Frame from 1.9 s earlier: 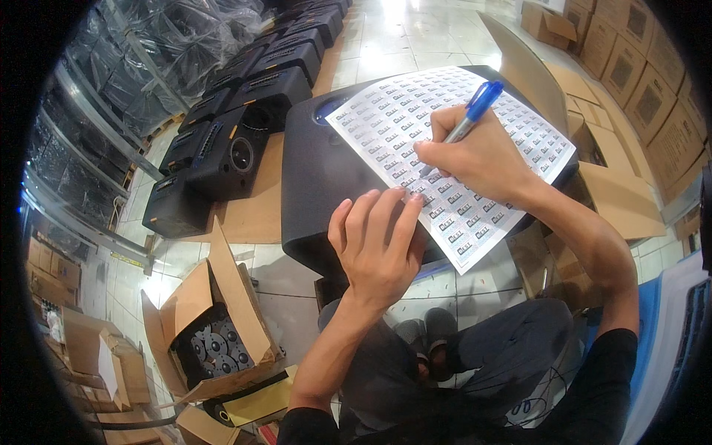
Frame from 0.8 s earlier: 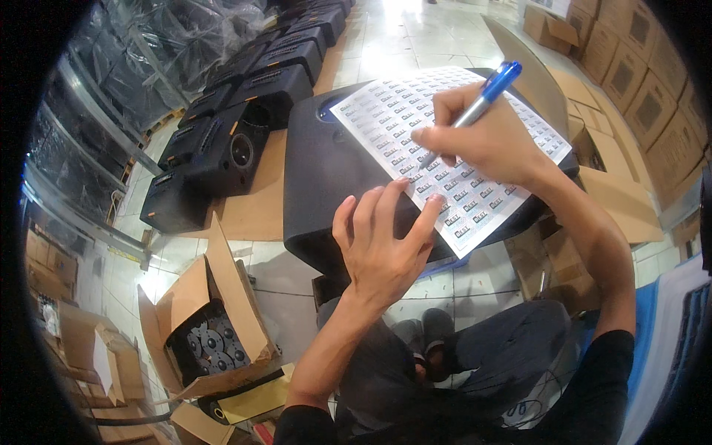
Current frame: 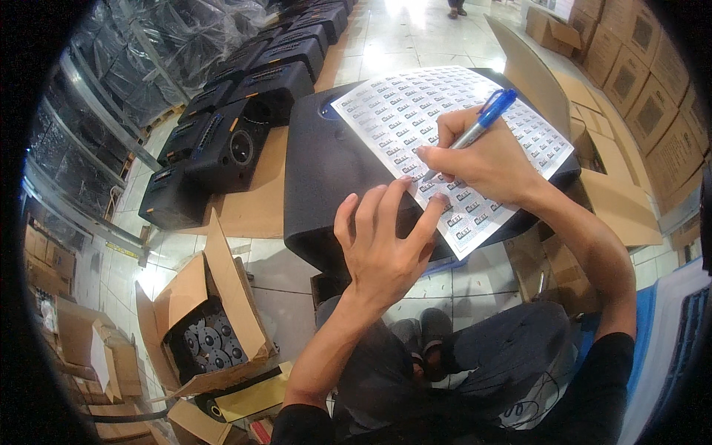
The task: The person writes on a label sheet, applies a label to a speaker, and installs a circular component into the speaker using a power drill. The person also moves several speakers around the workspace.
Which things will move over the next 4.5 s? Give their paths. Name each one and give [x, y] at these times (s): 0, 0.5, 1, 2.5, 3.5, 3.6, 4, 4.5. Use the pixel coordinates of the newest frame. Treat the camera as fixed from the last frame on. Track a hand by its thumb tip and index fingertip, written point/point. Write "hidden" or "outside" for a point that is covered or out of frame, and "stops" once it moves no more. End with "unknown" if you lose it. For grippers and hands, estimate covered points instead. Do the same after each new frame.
silver and blue marker: [472, 133] [479, 127] [475, 128] [475, 137] [487, 133] [486, 134] [488, 130] [480, 104]
right hand: [424, 155]/[451, 169] [433, 146]/[454, 161] [436, 149]/[456, 162] [435, 166]/[465, 172] [444, 157]/[466, 167] [444, 159]/[466, 169] [445, 153]/[468, 166] [435, 117]/[453, 134]

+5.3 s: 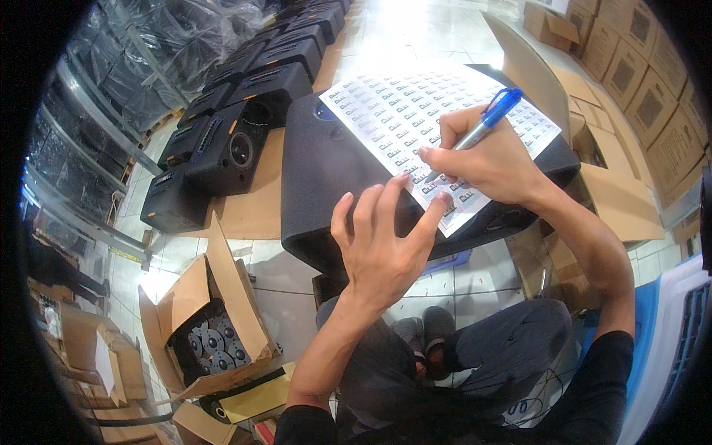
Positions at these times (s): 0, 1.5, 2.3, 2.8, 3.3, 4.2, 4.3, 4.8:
silver and blue marker: [475, 135] [497, 124] [488, 149] [498, 134] [492, 143] [494, 141] [496, 137] [491, 140]
left hand: [419, 226]/[437, 201] [417, 227]/[434, 201] [415, 228]/[412, 192] stops
right hand: [431, 159]/[453, 168] [444, 137]/[466, 152] [441, 172]/[467, 177] [448, 152]/[472, 166] [443, 163]/[468, 174] [443, 160]/[468, 171] stops

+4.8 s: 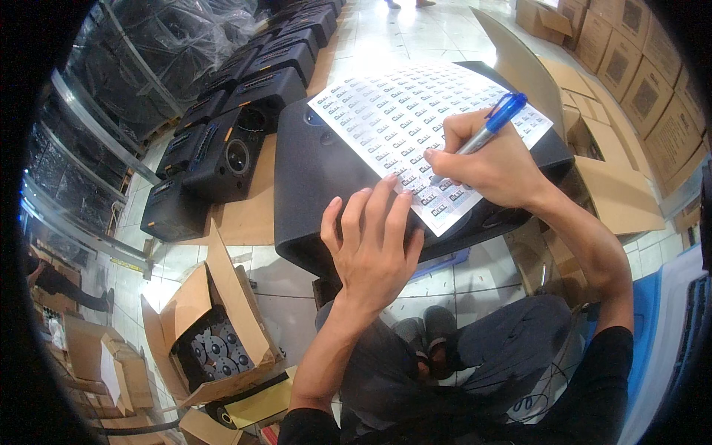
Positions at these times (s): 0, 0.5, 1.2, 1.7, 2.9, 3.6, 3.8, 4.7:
white printed label sheet: [428, 131] [428, 131] [425, 126] [426, 127] [426, 125] [416, 120] stops
right hand: [433, 157]/[461, 171] [432, 149]/[460, 167] [431, 164]/[459, 174] [433, 171]/[459, 173] [441, 151]/[463, 164] [433, 158]/[462, 166] [436, 166]/[464, 171] [440, 151]/[466, 160]

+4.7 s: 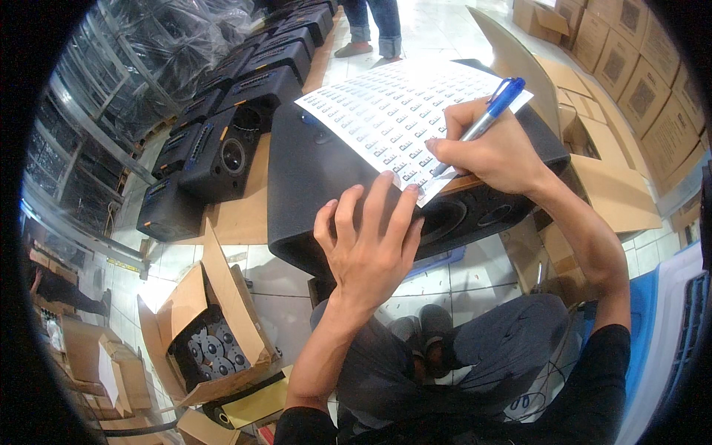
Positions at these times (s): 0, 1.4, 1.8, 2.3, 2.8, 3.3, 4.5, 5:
white printed label sheet: [409, 118] [420, 120] [447, 115] [440, 109] [434, 112] [424, 121] stops
silver and blue marker: [481, 126] [622, 259] [590, 294] [568, 315] [556, 298] [551, 290] [523, 284] [523, 295]
blue marker cap: hidden hidden hidden [550, 293] [550, 293] hidden [444, 253] [448, 270]
left hand: [412, 223]/[409, 192] [385, 208]/[388, 193] [373, 189]/[374, 171] [348, 178]/[343, 162] [353, 184]/[347, 164] [354, 206]/[352, 175] [485, 279]/[490, 262] [480, 290]/[500, 276]
right hand: [433, 149]/[459, 158] [614, 253]/[610, 218] [587, 282]/[587, 277] [554, 324]/[561, 317] [554, 310]/[561, 302] [546, 292]/[548, 290] [540, 295]/[539, 285] [527, 299]/[523, 288]

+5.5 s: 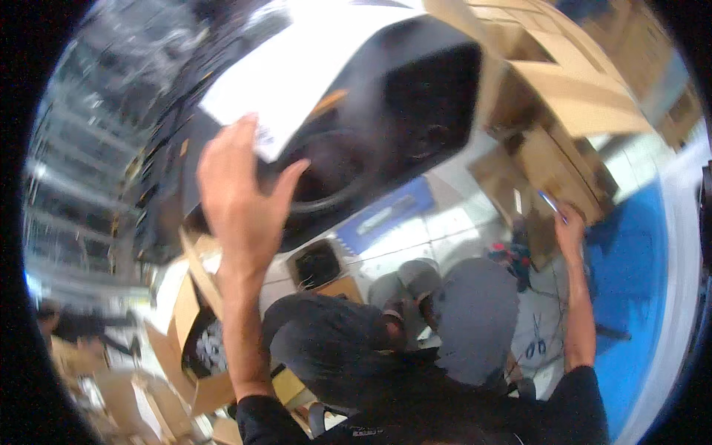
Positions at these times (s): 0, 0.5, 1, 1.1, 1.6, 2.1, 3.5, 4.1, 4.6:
white printed label sheet: [295, 69] [292, 95] [283, 102] [293, 109] [341, 105] [352, 94] [363, 82] [369, 81] [370, 82]
small white label sticker: hidden hidden hidden hidden [271, 191] [296, 186] [327, 189] [330, 189] [334, 184]
left hand: [293, 163]/[258, 111] [273, 178]/[281, 158] [279, 193]/[278, 174] [255, 200]/[252, 187] [260, 212]/[266, 181] [308, 214]/[317, 189] [331, 206]/[325, 197] [336, 206]/[331, 197] [338, 205]/[333, 192]
right hand: [556, 211]/[556, 205] [547, 206]/[552, 197] [352, 181]/[329, 157] [373, 178]/[353, 159] [480, 163]/[468, 129] [336, 202]/[314, 179] [360, 205]/[353, 194] [359, 199]/[357, 191] [357, 192]/[359, 188]

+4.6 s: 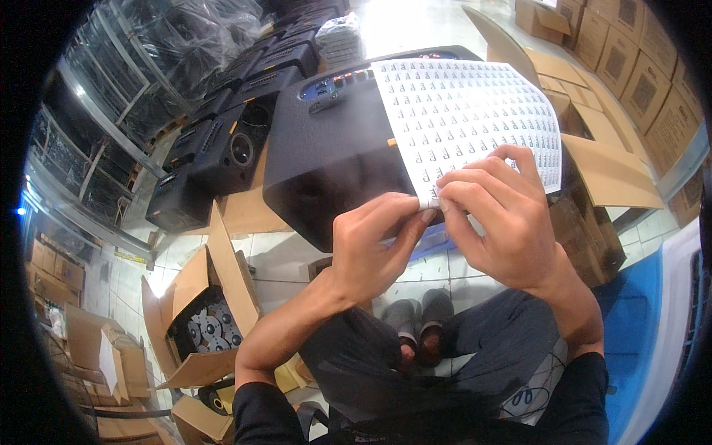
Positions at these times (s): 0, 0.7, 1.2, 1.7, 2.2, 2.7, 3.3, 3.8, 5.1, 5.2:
white printed label sheet: [467, 126] [468, 125] [468, 127] [470, 119] [462, 148] stops
small white label sticker: [433, 197] [433, 195] [433, 194] [470, 199] [474, 287] [443, 304] [433, 296] [424, 272] [408, 224] [406, 224]
left hand: [427, 215]/[427, 204] [425, 219]/[429, 206] [426, 220]/[428, 208] [403, 176]/[409, 175] [420, 294]/[422, 293] [439, 317]/[441, 311] [426, 306]/[423, 303] [415, 278]/[406, 271] [396, 237]/[386, 238] [396, 233]/[387, 235]
right hand: [453, 208]/[458, 204] [452, 207]/[455, 199] [449, 208]/[455, 200] [486, 210]/[494, 201] [469, 299]/[475, 289] [445, 329]/[455, 315] [458, 305]/[459, 291] [434, 273]/[432, 264] [415, 228]/[412, 225] [414, 228]/[409, 226]

